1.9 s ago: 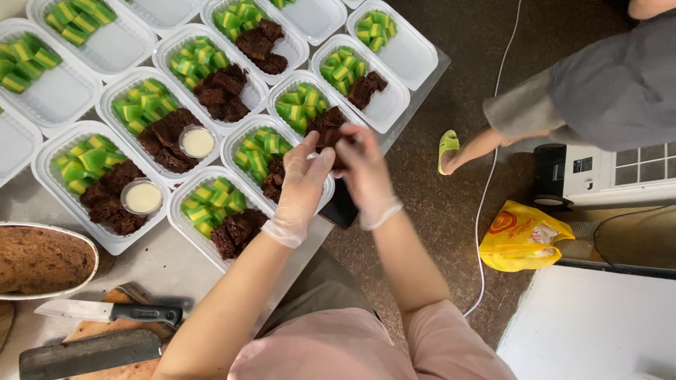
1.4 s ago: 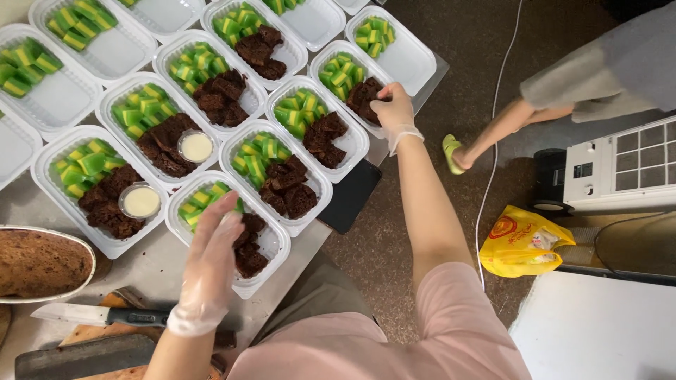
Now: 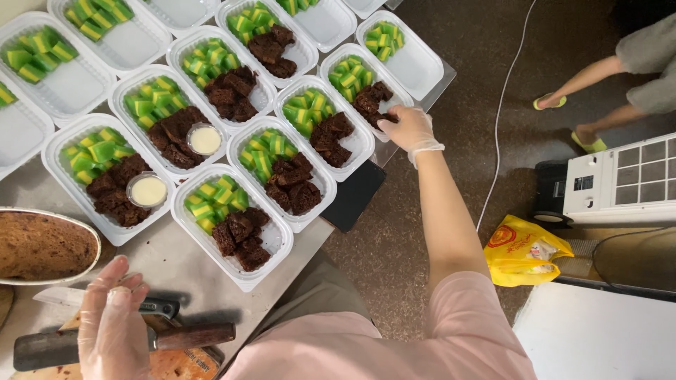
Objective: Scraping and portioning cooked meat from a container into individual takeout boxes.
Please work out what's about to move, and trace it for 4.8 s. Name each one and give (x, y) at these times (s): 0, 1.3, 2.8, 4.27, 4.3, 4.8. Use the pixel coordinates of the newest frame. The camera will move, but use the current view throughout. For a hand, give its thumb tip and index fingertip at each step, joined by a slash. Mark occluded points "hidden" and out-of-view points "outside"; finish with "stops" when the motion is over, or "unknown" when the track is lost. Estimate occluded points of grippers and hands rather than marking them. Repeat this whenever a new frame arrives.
oval metal pan of cooked meat: (4, 304) outside outside (124, 379) stops
small black-handled knife: (106, 302) (105, 286) (57, 379) outside outside outside
dark brown meat pieces: (387, 119) (365, 106) stops
left hand: (123, 290)/(120, 263) outside outside/(103, 375) outside/(113, 365) stops
right hand: (380, 121)/(387, 109) (192, 335)/(168, 288) (89, 351)/(76, 341) outside outside outside

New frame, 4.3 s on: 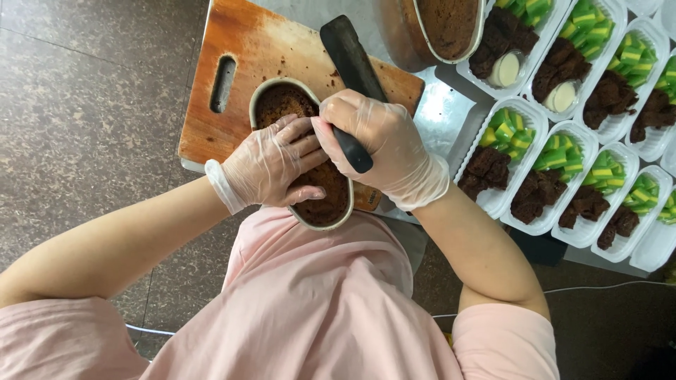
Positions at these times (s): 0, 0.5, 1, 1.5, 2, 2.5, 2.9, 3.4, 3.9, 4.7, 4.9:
small black-handled knife: (340, 139) (344, 144) (402, 150) (363, 150) (356, 163) (364, 178) (361, 208) (369, 214) (428, 224) (437, 239) (410, 235)
left hand: (322, 197)/(328, 147) (321, 195)/(329, 152) (322, 198)/(331, 150) (326, 213)/(333, 157) (329, 206)/(333, 155) (329, 203)/(332, 155) (329, 202)/(327, 154) (328, 198)/(327, 157) (331, 201)/(331, 156) (333, 226)/(329, 176) (334, 223)/(330, 175)
right hand: (319, 120)/(328, 118) (330, 131)/(342, 134) (388, 142)/(386, 142) (357, 149)/(354, 141) (345, 154)/(345, 147) (349, 170)/(347, 162) (350, 191)/(351, 186) (359, 204)/(360, 194) (433, 223)/(426, 220) (423, 252)/(457, 248) (408, 249)/(416, 229)

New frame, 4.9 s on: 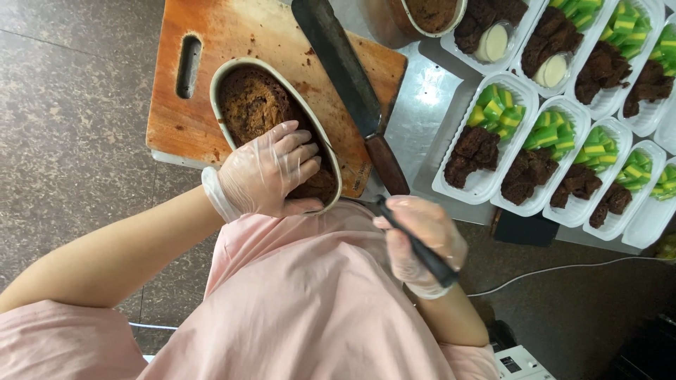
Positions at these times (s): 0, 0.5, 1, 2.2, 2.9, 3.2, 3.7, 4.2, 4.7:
small black-handled knife: (393, 220) (356, 211) (358, 216) (348, 205) (364, 182) (346, 194) (355, 176) (337, 172) (340, 153)
left hand: (317, 210)/(311, 160) (321, 205)/(310, 158) (321, 203)/(310, 159) (305, 185)/(302, 147) (302, 184)/(301, 149) (303, 184)/(301, 147) (305, 182)/(304, 146) (300, 183)/(303, 145) (295, 181)/(304, 143)
right hand: (392, 233)/(399, 212) (349, 205)/(354, 201) (346, 210)/(357, 213) (344, 218)/(347, 209) (370, 188)/(374, 188) (344, 207)/(347, 203) (360, 191)/(360, 189) (334, 180)/(339, 177) (345, 163)/(348, 162)

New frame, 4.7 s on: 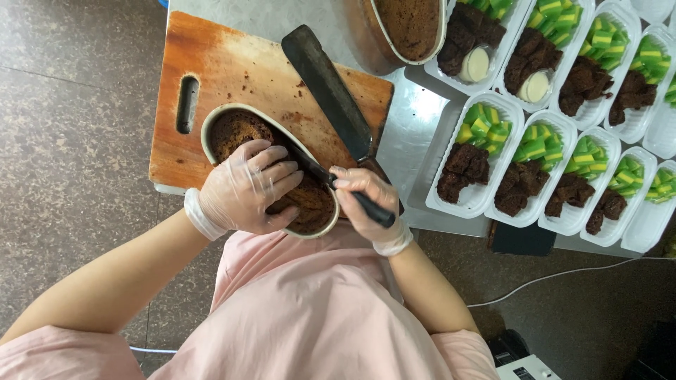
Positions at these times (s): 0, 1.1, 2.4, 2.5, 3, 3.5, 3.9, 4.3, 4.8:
oval metal pan of cooked meat: (269, 170) (266, 165) (274, 182) (263, 174) (307, 174) stops
small black-handled knife: (334, 182) (332, 199) (423, 230) (428, 252) (407, 219) (394, 205) (362, 185) (353, 179) (351, 192)
left hand: (292, 212)/(298, 175) (287, 205)/(294, 172) (279, 143)/(276, 130) (269, 148)/(249, 129) (285, 206)/(280, 206) (324, 194)/(333, 162) (329, 190)/(328, 156) (325, 191)/(322, 166) (324, 188)/(320, 168)
right hand: (339, 190)/(341, 190) (328, 208)/(332, 204) (416, 240)/(452, 225) (424, 249)/(460, 241) (421, 215)/(437, 210) (394, 192)/(398, 188) (353, 174)/(356, 173) (328, 167)/(337, 165) (337, 176)/(343, 174)

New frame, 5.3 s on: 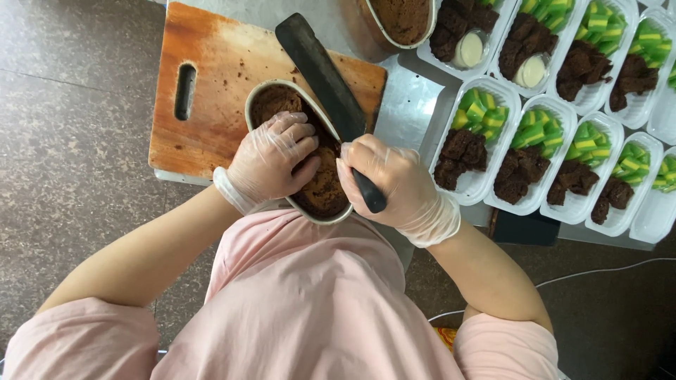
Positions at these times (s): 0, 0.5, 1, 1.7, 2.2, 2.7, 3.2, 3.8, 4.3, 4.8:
oval metal pan of cooked meat: (300, 151) (299, 150) (297, 150) (292, 149) (288, 149) (295, 151) (284, 142) (297, 156) (279, 143) (289, 152)
small black-handled knife: (357, 177) (396, 186) (429, 208) (400, 124) stops
large wooden-handled knife: (334, 100) (334, 100) (334, 100) (334, 100) (345, 112) (525, 162) (383, 178) (420, 98) (354, 205) (389, 81)
left hand: (314, 162)/(313, 145) (315, 159)/(313, 141) (329, 198)/(339, 164) (295, 218)/(332, 162) (313, 197)/(328, 149) (318, 200)/(330, 154) (321, 197)/(324, 157) (318, 195)/(329, 160) (310, 192)/(319, 156) (314, 199)/(324, 156)
right hand: (343, 162)/(349, 156) (377, 177)/(386, 184) (433, 201)/(440, 200) (413, 165)/(383, 149) (375, 197)/(368, 188) outside/(636, 190) (347, 191)/(337, 168) (493, 22)/(477, 38) (304, 229)/(303, 178) (412, 6)/(424, 7)

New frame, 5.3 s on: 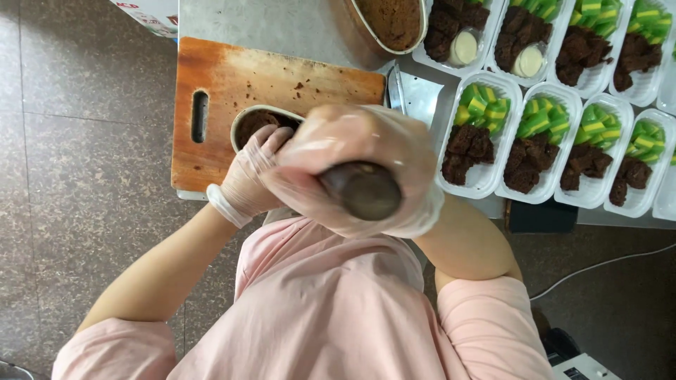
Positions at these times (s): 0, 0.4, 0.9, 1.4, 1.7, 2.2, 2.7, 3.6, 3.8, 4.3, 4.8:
oval metal pan of cooked meat: (283, 146) (298, 168) (291, 162) (304, 167) (303, 167) (302, 167) (282, 197) (288, 191) stops
small black-handled knife: (397, 93) (397, 93) (397, 93) (397, 93) (397, 93) (397, 93) (393, 139) (375, 203) (334, 176) (314, 145) (314, 138)
large wooden-handled knife: (357, 185) (293, 101) (344, 138) (317, 57) (354, 85) (376, 66) (321, 89) stops
left hand: (304, 194)/(301, 149) (300, 190)/(306, 152) (305, 189)/(308, 153) (305, 205)/(307, 158) (307, 198)/(309, 154) (249, 144)/(240, 123) (306, 136)/(318, 126) (320, 184)/(306, 142) (316, 183)/(307, 143) (288, 123)/(286, 120) (287, 123)/(284, 121)
right hand: (291, 198)/(313, 171) (223, 102)/(238, 83) (280, 145)/(288, 101) outside outside (535, 84)/(505, 64) (392, 158)/(399, 143) (442, 172)/(458, 153) (357, 154)/(364, 131) (296, 133)/(305, 123) (302, 131)/(310, 125)

